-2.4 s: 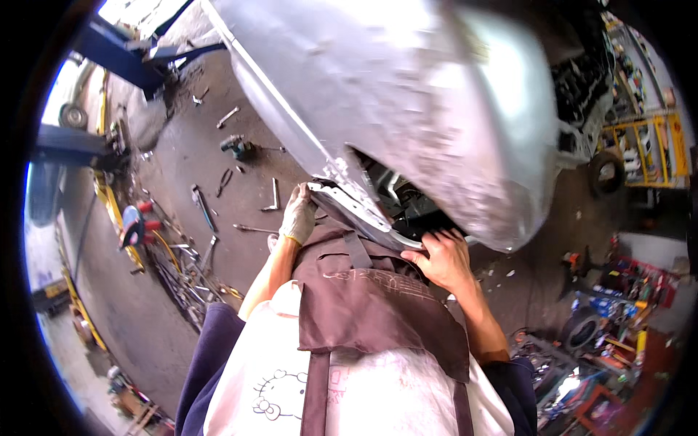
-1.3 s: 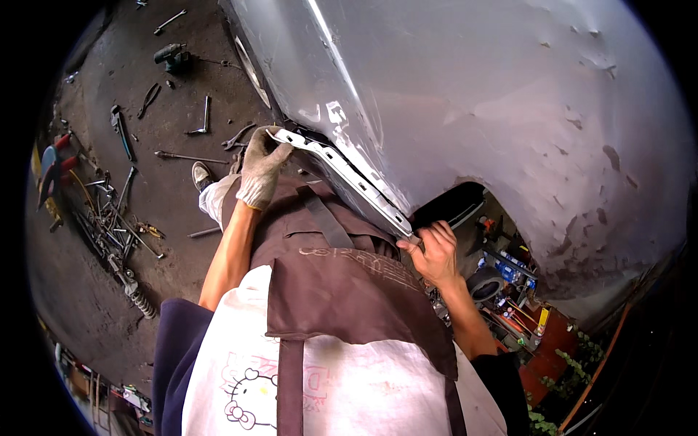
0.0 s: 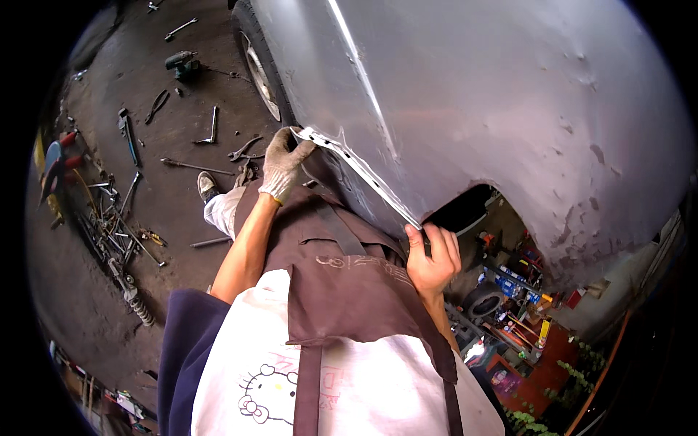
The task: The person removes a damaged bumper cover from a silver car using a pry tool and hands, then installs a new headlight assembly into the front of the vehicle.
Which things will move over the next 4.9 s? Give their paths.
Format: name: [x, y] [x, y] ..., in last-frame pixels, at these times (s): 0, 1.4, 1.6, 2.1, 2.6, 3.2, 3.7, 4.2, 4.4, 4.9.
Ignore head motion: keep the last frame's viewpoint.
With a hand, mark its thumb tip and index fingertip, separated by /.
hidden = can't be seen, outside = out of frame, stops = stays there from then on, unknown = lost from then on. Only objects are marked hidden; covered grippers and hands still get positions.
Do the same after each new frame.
silver front bumper cover: [358, 194] [394, 183] [368, 202] [352, 193] [358, 199] [361, 193] [379, 178] [378, 202] [383, 208] [368, 206]
left hand: [312, 141]/[302, 130] [333, 123]/[315, 113] [330, 125]/[312, 115] [328, 124]/[314, 119] [332, 128]/[316, 117] [332, 142]/[325, 130] [316, 128]/[313, 122] [282, 167]/[283, 169] [259, 152]/[267, 154] [277, 85]/[285, 88]
right hand: [411, 228]/[426, 226] [303, 182]/[314, 183] [317, 171]/[328, 173] [356, 191]/[370, 200] [344, 173]/[358, 179] [298, 150]/[316, 152] [368, 234]/[382, 240] [458, 215]/[450, 219] [456, 206]/[448, 209] [420, 160]/[422, 154]

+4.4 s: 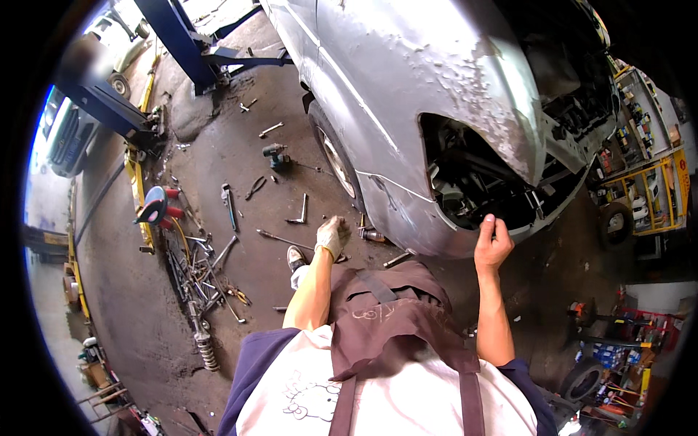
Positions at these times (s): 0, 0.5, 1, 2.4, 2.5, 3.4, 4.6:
silver front bumper cover: [425, 231] [402, 216] [393, 211] [423, 234] [421, 229] [421, 218] [418, 221]
left hand: [335, 215]/[342, 218] [343, 159]/[350, 163] [343, 146]/[361, 148] [361, 151]/[371, 150] [364, 157]/[372, 154] [363, 163]/[369, 154] [375, 161]/[385, 146]
right hand: [488, 215]/[485, 225] [429, 168]/[438, 170] [430, 170]/[433, 182] [376, 214]/[364, 197] [377, 212]/[368, 191] [372, 205]/[378, 175] [380, 193]/[378, 170]

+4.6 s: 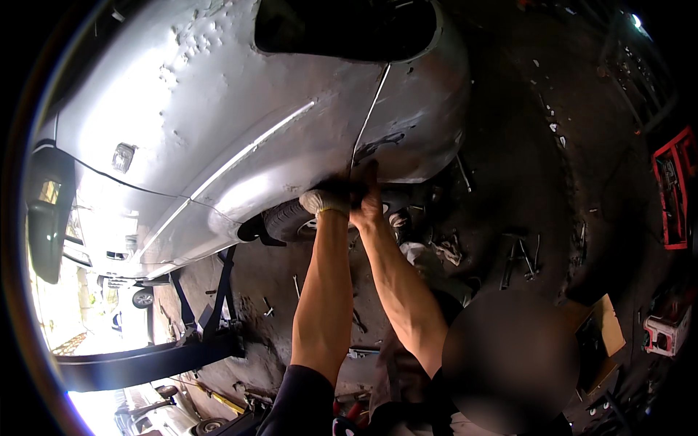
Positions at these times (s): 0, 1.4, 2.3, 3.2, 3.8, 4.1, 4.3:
left hand: [345, 171]/[330, 159] [325, 173]/[331, 163] [340, 183]/[332, 175] [343, 183]/[335, 170] [337, 188]/[329, 181] [341, 181]/[338, 174] [332, 178]/[332, 170]
right hand: [381, 166]/[353, 164] [378, 175]/[359, 171] [376, 163]/[364, 169] [374, 168]/[370, 172] [374, 177]/[365, 174] [362, 191]/[372, 199] [352, 186]/[367, 182]

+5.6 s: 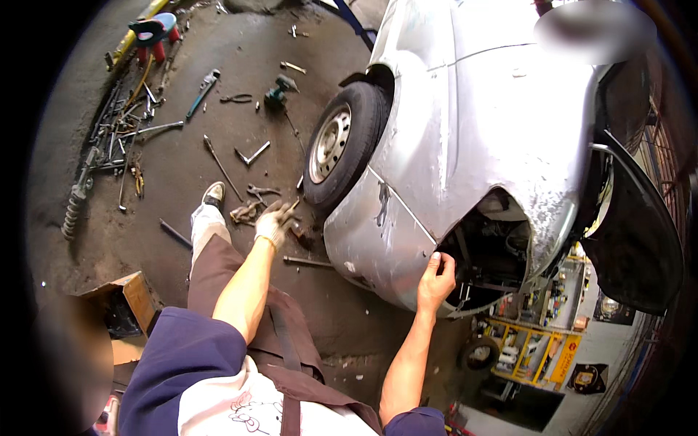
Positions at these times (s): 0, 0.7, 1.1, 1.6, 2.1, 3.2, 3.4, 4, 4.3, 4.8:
silver front bumper cover: [382, 251] [380, 265] [381, 263] [379, 267] [381, 251] [353, 259] [352, 257] [354, 259] [360, 265] [360, 262]
left hand: [282, 213]/[279, 202] [290, 226]/[290, 215] [262, 234]/[259, 224] [276, 224]/[273, 215] [355, 178]/[352, 175] [339, 154]/[335, 158] [335, 156]/[334, 159] [334, 171]/[334, 173] [335, 176]/[336, 176] [336, 168]/[335, 172]
right hand: [436, 254]/[439, 254] [432, 238]/[434, 234] [432, 225]/[433, 226] [433, 234]/[431, 236] [440, 259]/[432, 264] [458, 317]/[453, 322] [458, 338]/[449, 338] [402, 278]/[406, 273] [402, 284]/[405, 283] [421, 279]/[421, 276]

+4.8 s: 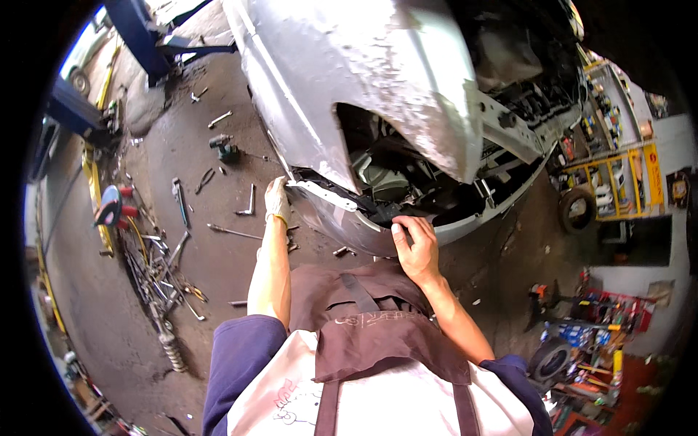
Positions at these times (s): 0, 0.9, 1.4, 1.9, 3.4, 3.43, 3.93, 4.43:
silver front bumper cover: [360, 231] [388, 247] [369, 255] [388, 251] [331, 272] [331, 272] [373, 266] [330, 239]
left hand: [281, 178]/[286, 179] [259, 191]/[263, 195] [257, 188]/[270, 189] [258, 190]/[261, 191] [248, 173]/[250, 166] [248, 173]/[250, 166] [256, 179]/[257, 168] [280, 177]/[286, 162]
right hand: [394, 226]/[397, 220] [346, 212]/[359, 214] [341, 217]/[353, 215] [347, 216]/[358, 219] [328, 220]/[336, 220] [327, 220]/[336, 221] [345, 215]/[352, 222] [356, 213]/[360, 217]

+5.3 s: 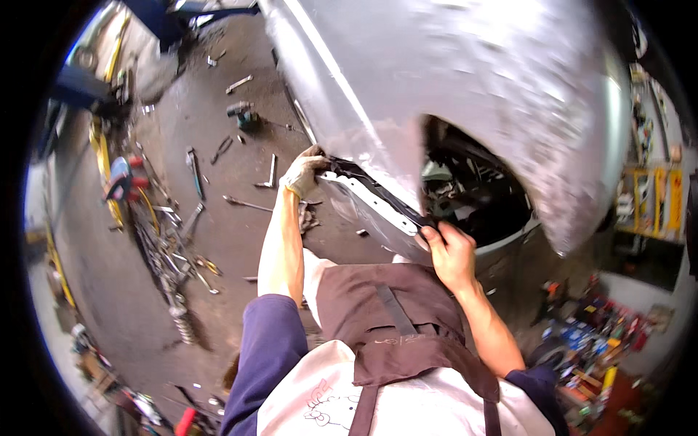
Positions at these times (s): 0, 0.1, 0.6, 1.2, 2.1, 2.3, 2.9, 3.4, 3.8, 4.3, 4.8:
silver front bumper cover: [387, 234] [382, 229] [364, 224] [356, 228] [366, 222] [371, 224] [376, 218] stops
left hand: [327, 165]/[333, 155] [333, 164]/[342, 151] [352, 165]/[366, 138] [355, 168]/[365, 134] [348, 124]/[364, 111] [340, 126]/[364, 116] [339, 133]/[360, 121] [338, 137]/[355, 122] [340, 137]/[356, 121] [347, 140]/[350, 124] [339, 134]/[356, 123]
right hand: [428, 227]/[438, 233] [443, 237]/[448, 234] [369, 193]/[380, 176] [361, 203]/[364, 192] [364, 209]/[369, 198] [365, 212]/[374, 201] [373, 176]/[360, 153] [393, 157]/[349, 119] [368, 142]/[349, 123] [363, 156]/[348, 134] [378, 208]/[376, 191]

